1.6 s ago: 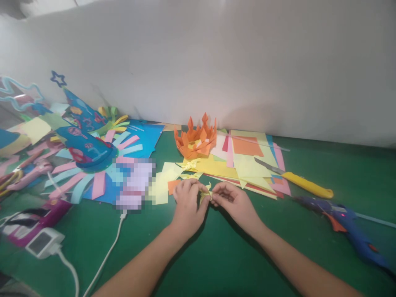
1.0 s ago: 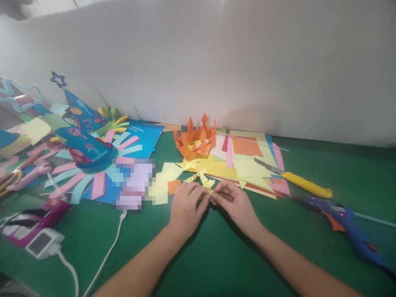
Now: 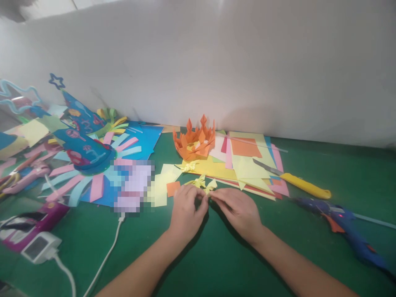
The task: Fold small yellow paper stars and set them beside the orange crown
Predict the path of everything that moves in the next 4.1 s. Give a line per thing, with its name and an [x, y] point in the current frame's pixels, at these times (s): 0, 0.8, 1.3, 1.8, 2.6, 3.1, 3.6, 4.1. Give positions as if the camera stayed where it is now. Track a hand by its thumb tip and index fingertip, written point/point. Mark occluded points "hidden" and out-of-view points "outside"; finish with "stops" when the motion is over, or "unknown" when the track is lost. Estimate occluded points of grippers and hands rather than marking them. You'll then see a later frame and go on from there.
right hand: [216, 198]/[207, 195] [215, 196]/[206, 195] [213, 197]/[207, 196] [216, 194]/[211, 197] [213, 196]/[211, 198] [214, 199]/[213, 202] [211, 196]/[210, 200] [209, 200]/[213, 203]

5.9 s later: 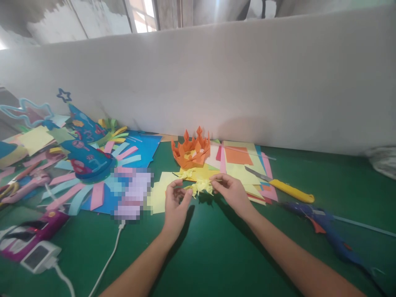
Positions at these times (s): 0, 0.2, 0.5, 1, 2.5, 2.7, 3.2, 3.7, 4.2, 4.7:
small folded yellow paper star: [201, 187] [197, 184] [200, 178] stops
pale yellow paper sheet: [240, 176] [240, 176] [235, 176] [235, 187] [210, 214] [208, 215] [204, 213] [210, 201] [215, 203] [215, 212]
left hand: [190, 190]/[183, 183] [191, 192]/[187, 186] [200, 202]/[203, 202] [195, 200]/[197, 190] [198, 193]/[204, 189] [204, 204]/[204, 189] [202, 206]/[197, 181] [202, 198]/[204, 193] [203, 202]/[201, 205] [213, 213]/[211, 205]
right hand: [212, 181]/[210, 181] [218, 174]/[217, 163] [234, 181]/[231, 171] [230, 196]/[228, 178] [209, 242]/[208, 246] [207, 250]/[205, 253] [213, 243]/[203, 223] [224, 202]/[222, 207] [226, 198]/[232, 208] [222, 203]/[223, 191]

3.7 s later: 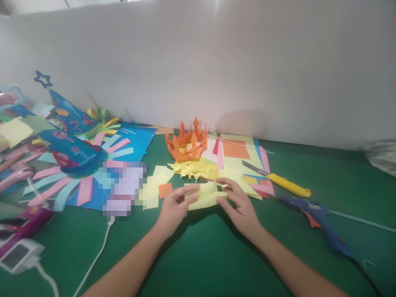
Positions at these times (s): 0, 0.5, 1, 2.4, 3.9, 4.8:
pale yellow paper sheet: [204, 196] [209, 198] [209, 207] [209, 202] [208, 207] [208, 210]
left hand: [196, 193]/[198, 188] [197, 197]/[195, 200] [208, 208]/[206, 200] [205, 203]/[201, 201] [203, 207]/[207, 205] [172, 183]/[175, 179]
right hand: [219, 197]/[216, 202] [221, 193]/[228, 203] [216, 198]/[219, 186] [209, 202]/[215, 209] [216, 196]/[220, 182] [216, 196]/[218, 190]

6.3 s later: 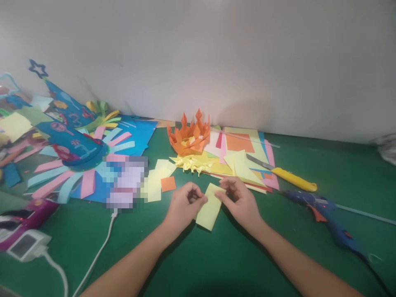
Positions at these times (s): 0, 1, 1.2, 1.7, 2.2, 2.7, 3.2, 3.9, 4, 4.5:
pale yellow paper sheet: [210, 207] [209, 205] [210, 201] [208, 199] [211, 204] [213, 206] [205, 201] stops
left hand: [207, 198]/[199, 199] [205, 197]/[198, 200] [204, 194]/[198, 199] [203, 191]/[194, 193] [207, 196]/[196, 194] [207, 198]/[210, 197] [200, 195]/[206, 192] [199, 197]/[205, 192] stops
right hand: [217, 190]/[221, 184] [216, 191]/[220, 179] [213, 196]/[217, 178] [213, 196]/[219, 182] [217, 189]/[228, 187] [219, 188]/[225, 183] [215, 195]/[214, 195] [210, 200]/[207, 205] [210, 199]/[207, 204] [208, 212]/[214, 210]

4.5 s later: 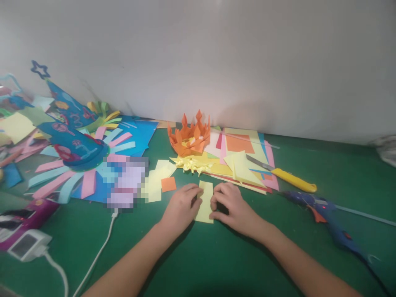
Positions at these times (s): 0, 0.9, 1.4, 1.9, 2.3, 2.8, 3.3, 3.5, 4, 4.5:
pale yellow paper sheet: [205, 202] [205, 203] [206, 203] [204, 204] [205, 209] [204, 209] [204, 213] [204, 211] [206, 196] [205, 188]
left hand: [198, 198]/[205, 193] [199, 198]/[208, 195] [198, 198]/[205, 194] [199, 194]/[200, 185] [146, 172]/[142, 156] [145, 175]/[142, 164] [186, 181]/[184, 177] [195, 187]/[197, 184] [201, 193]/[200, 188] [192, 198]/[200, 202]
right hand: [208, 213]/[214, 210] [216, 186]/[218, 190] [215, 184]/[216, 188] [205, 199]/[202, 185] [208, 193]/[200, 185] [208, 194]/[200, 185] [204, 202]/[196, 188] [209, 193]/[201, 187] [218, 183]/[216, 179] [218, 192]/[215, 195]

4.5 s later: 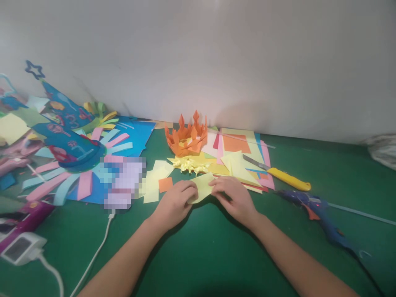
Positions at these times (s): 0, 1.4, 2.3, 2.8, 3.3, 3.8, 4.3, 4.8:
left hand: [189, 198]/[197, 202] [198, 200]/[195, 204] [197, 197]/[196, 201] [197, 196]/[199, 201] [197, 198]/[200, 207] [197, 200]/[202, 207] [194, 201]/[205, 207] [196, 201]/[206, 205]
right hand: [215, 192]/[211, 194] [213, 201]/[213, 201] [213, 200]/[210, 204] [213, 199]/[211, 203] [213, 198]/[213, 205] [213, 198]/[211, 204] [212, 199]/[212, 203] [203, 202]/[209, 201]

